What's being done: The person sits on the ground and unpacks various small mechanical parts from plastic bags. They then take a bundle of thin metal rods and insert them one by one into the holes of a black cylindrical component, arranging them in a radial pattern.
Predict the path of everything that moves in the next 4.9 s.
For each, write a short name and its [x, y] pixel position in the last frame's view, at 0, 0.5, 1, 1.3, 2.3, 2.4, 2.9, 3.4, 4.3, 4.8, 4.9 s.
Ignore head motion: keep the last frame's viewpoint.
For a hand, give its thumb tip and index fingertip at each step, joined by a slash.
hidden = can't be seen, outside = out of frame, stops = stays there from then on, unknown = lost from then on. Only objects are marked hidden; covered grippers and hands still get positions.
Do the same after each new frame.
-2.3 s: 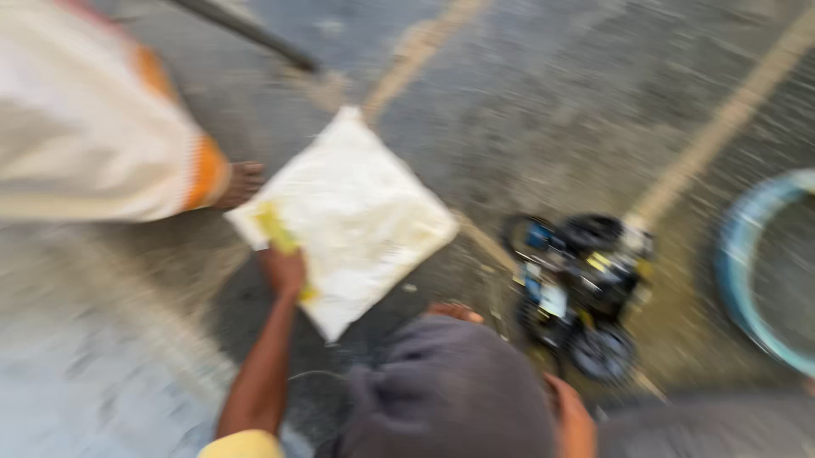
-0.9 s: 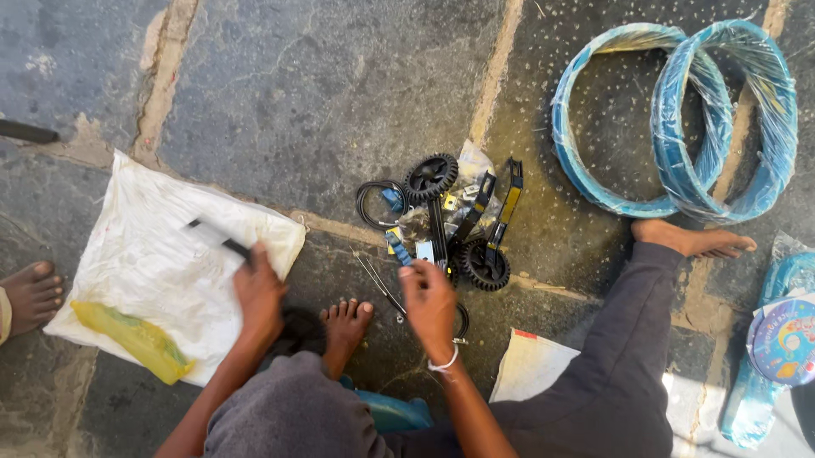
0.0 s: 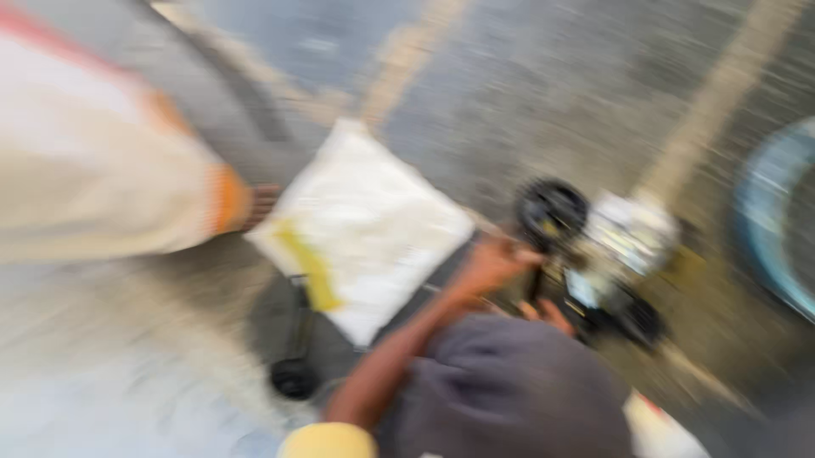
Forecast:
black training wheel with bracket: [549, 221] [223, 291] [208, 326] stops
black training wheel with bracket: [639, 316] [639, 316] [639, 316] [651, 294] [613, 299] [618, 329] [597, 415] [460, 301] [291, 390] hidden hidden
black training wheel with bracket: [566, 275] [566, 275] [566, 275] [566, 275] [581, 271] [573, 286] [567, 295] [452, 264] [296, 355] stops
left hand: [530, 263]/[523, 257] [250, 295]/[243, 293] [434, 310]/[450, 289] [465, 300]/[469, 285] [579, 287]/[574, 269] [583, 289]/[573, 273] [600, 286]/[585, 279] [472, 236]/[469, 238] [230, 335]/[170, 342] [428, 319]/[438, 301] [443, 306]/[451, 287]
right hand: [525, 303]/[544, 299] [523, 294]/[522, 293] [542, 301]/[546, 300] [599, 269]/[632, 275] [605, 289]/[619, 296] [616, 317]/[624, 327] [596, 395]/[602, 392] [469, 301]/[477, 266] [534, 332]/[533, 328] [536, 317]/[548, 309] [538, 312]/[554, 304]

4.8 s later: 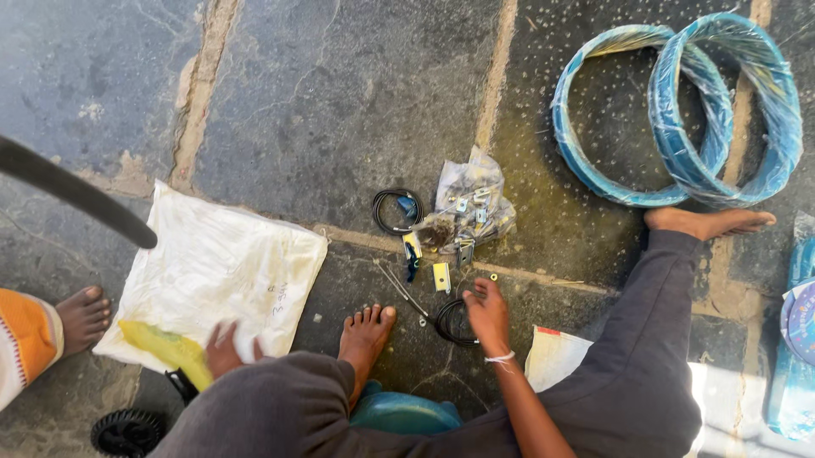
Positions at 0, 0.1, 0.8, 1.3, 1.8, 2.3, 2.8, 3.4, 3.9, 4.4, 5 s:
small clear bag of bearing rings: [434, 232] [434, 232] [370, 262] [135, 216] [203, 221] stops
coiled black cable: [397, 211] [397, 211] [397, 211] [397, 211] [409, 210] [423, 220] [410, 259] [346, 280] [194, 293] [188, 306] [188, 306]
coiled black cable: [457, 322] [457, 322] [458, 320] [444, 318] [461, 321] [456, 335] [460, 335] [358, 278] [196, 297] [190, 309] [190, 309]
flat metal clamp plate: [442, 276] [442, 276] [442, 276] [442, 276] [442, 276] [442, 276] [442, 276] [442, 276] [442, 276] [442, 276] [445, 299]
flat metal clamp plate: [411, 244] [411, 244] [411, 244] [411, 244] [411, 244] [411, 244] [411, 244] [411, 244] [411, 244] [411, 244] [416, 266]
left hand: [371, 329]/[375, 309] [379, 313]/[380, 292] [340, 264]/[343, 273] [144, 240]/[133, 242] [400, 212]/[390, 191] [415, 223]/[415, 210] [384, 247]/[394, 235] [362, 264]/[359, 255] [222, 271]/[217, 268] [423, 313]/[420, 309] [425, 286]/[408, 290]
right hand: [467, 293]/[476, 281] [467, 287]/[478, 275] [485, 341]/[482, 334] [467, 329]/[465, 322] [449, 316]/[449, 310] [481, 329]/[486, 318] [480, 329]/[484, 318] [392, 277]/[397, 262] [470, 343]/[476, 336] [425, 343]/[433, 340] [454, 312]/[461, 309]

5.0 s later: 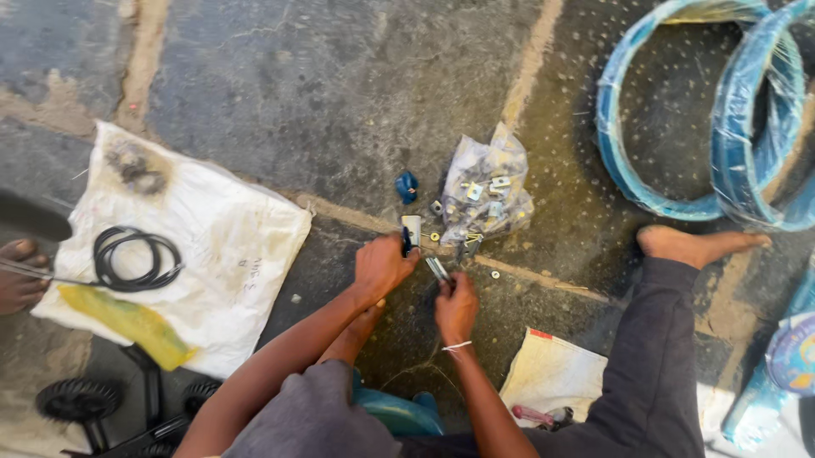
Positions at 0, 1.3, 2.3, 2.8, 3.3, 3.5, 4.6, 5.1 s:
clear plastic bag of hardware: [485, 188] [485, 188] [485, 188] [485, 188] [496, 180] [498, 178] [472, 178] [472, 178]
flat metal clamp plate: [437, 268] [380, 260] [360, 261] [372, 251] [422, 226] [423, 224] [421, 240] [414, 242]
flat metal clamp plate: [411, 232] [376, 257] [363, 257] [375, 247] [426, 224] [426, 221] [425, 238] [418, 240]
handful of small metal brackets: hidden hidden [377, 255] [386, 247] [437, 224] [437, 221] [432, 234] [425, 236]
left hand: [418, 253]/[398, 254] [376, 223]/[388, 240] [357, 224]/[379, 236] [378, 212]/[383, 235] [421, 194]/[440, 203] [420, 195]/[438, 204] [422, 205]/[438, 219] [419, 208]/[434, 218]
right hand: [444, 282]/[452, 278] [420, 233]/[422, 210] [425, 212]/[430, 201] [469, 197]/[474, 189] [477, 194]/[488, 184] [479, 192]/[485, 188] [469, 212]/[472, 204] [511, 216]/[509, 208]

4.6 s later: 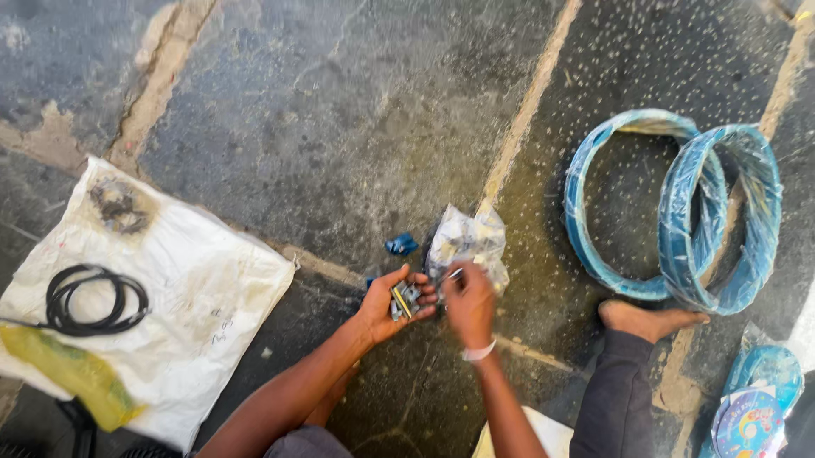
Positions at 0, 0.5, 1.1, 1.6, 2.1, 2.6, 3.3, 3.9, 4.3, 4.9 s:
flat metal clamp plate: [401, 302] [394, 303] [229, 303] [139, 262] [139, 262] [139, 262] [139, 262] [139, 262] [139, 262] hidden
flat metal clamp plate: [405, 299] [397, 301] [232, 298] [143, 269] [143, 269] [143, 269] [143, 269] [143, 269] [143, 269] hidden
handful of small metal brackets: [411, 295] [404, 297] [225, 299] [111, 250] [111, 250] [111, 250] [111, 250] [111, 250] hidden hidden
curved blue plastic clip: [401, 244] [401, 244] [401, 244] [401, 244] [401, 244] [401, 244] [361, 242] [221, 291] [83, 223] [166, 257]
long blue plastic clip: [371, 285] [371, 285] [371, 285] [371, 285] [371, 285] [371, 285] [364, 301] [228, 309] [190, 294] [138, 273]
left hand: [403, 267]/[419, 282] [400, 270]/[415, 280] [226, 278]/[233, 281] [63, 265]/[76, 263] [296, 259]/[293, 250] [405, 301]/[410, 293] [368, 244]/[354, 242] [226, 274]/[240, 280] [99, 226]/[85, 222] [317, 273]/[308, 247]
right hand: [449, 277]/[451, 269] [485, 280]/[483, 272] [419, 295]/[435, 297] [200, 345]/[235, 310] [425, 367]/[436, 370] [451, 339]/[454, 334] [364, 321]/[379, 310] [266, 359]/[265, 338] [350, 337]/[357, 320] [477, 276]/[483, 266]

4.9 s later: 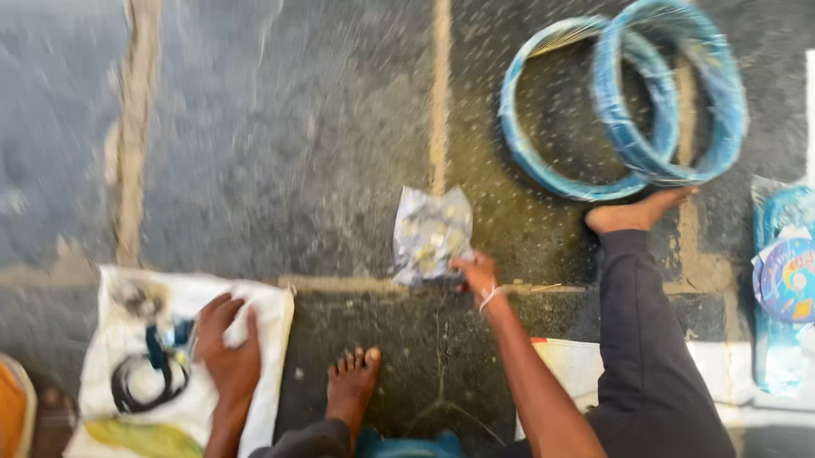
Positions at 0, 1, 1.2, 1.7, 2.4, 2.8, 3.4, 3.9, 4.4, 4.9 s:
clear plastic bag of hardware: [432, 235] [469, 336] [477, 337] [445, 356] [435, 339] [449, 347] [455, 340] [488, 336] [481, 327] [473, 321]
left hand: [314, 317]/[297, 299] [456, 352]/[448, 330] [462, 374]/[466, 350] [417, 319]/[412, 301] [177, 362]/[166, 367] [288, 335]/[290, 336] [449, 343]/[448, 338] [459, 353]/[463, 350] [456, 331]/[449, 334] [453, 338]/[454, 336]
right hand: [452, 263]/[455, 254] [490, 343]/[481, 345] [507, 338]/[506, 333] [478, 355]/[477, 350] [459, 346]/[466, 346] [470, 347]/[467, 351] [457, 345]/[460, 339] [472, 355]/[481, 351] [471, 329]/[473, 327] [471, 327]/[474, 323]

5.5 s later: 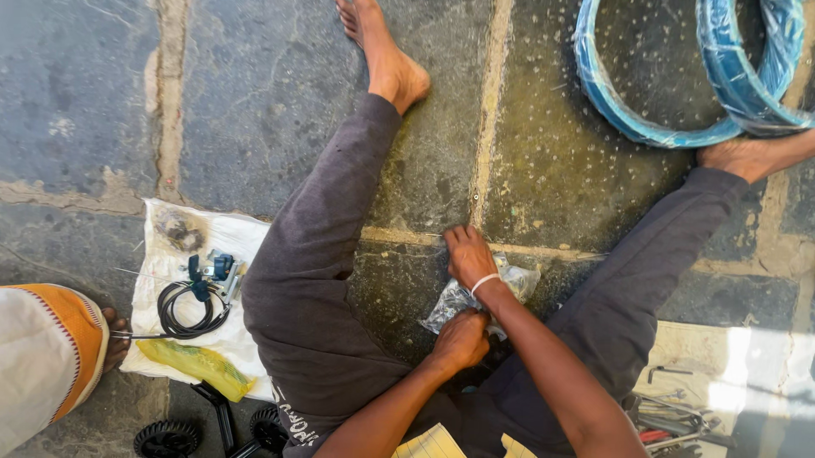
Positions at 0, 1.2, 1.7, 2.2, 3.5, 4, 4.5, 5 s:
clear plastic bag of hardware: [478, 298] [505, 293] [505, 287] [501, 292] [502, 292] [448, 361] [481, 337] [465, 274]
left hand: [480, 336]/[486, 326] [493, 315]/[486, 316] [477, 304]/[464, 307] [462, 316]/[487, 304] [490, 337]/[469, 322] [446, 377]/[429, 376] [473, 398]/[455, 405] [439, 255]/[423, 231]
right hand: [459, 260]/[448, 236] [502, 320]/[503, 320] [495, 307]/[499, 312] [503, 319]/[487, 295] [515, 312]/[509, 302] [537, 296]/[545, 301] [523, 275]/[527, 276] [499, 297]/[500, 298]

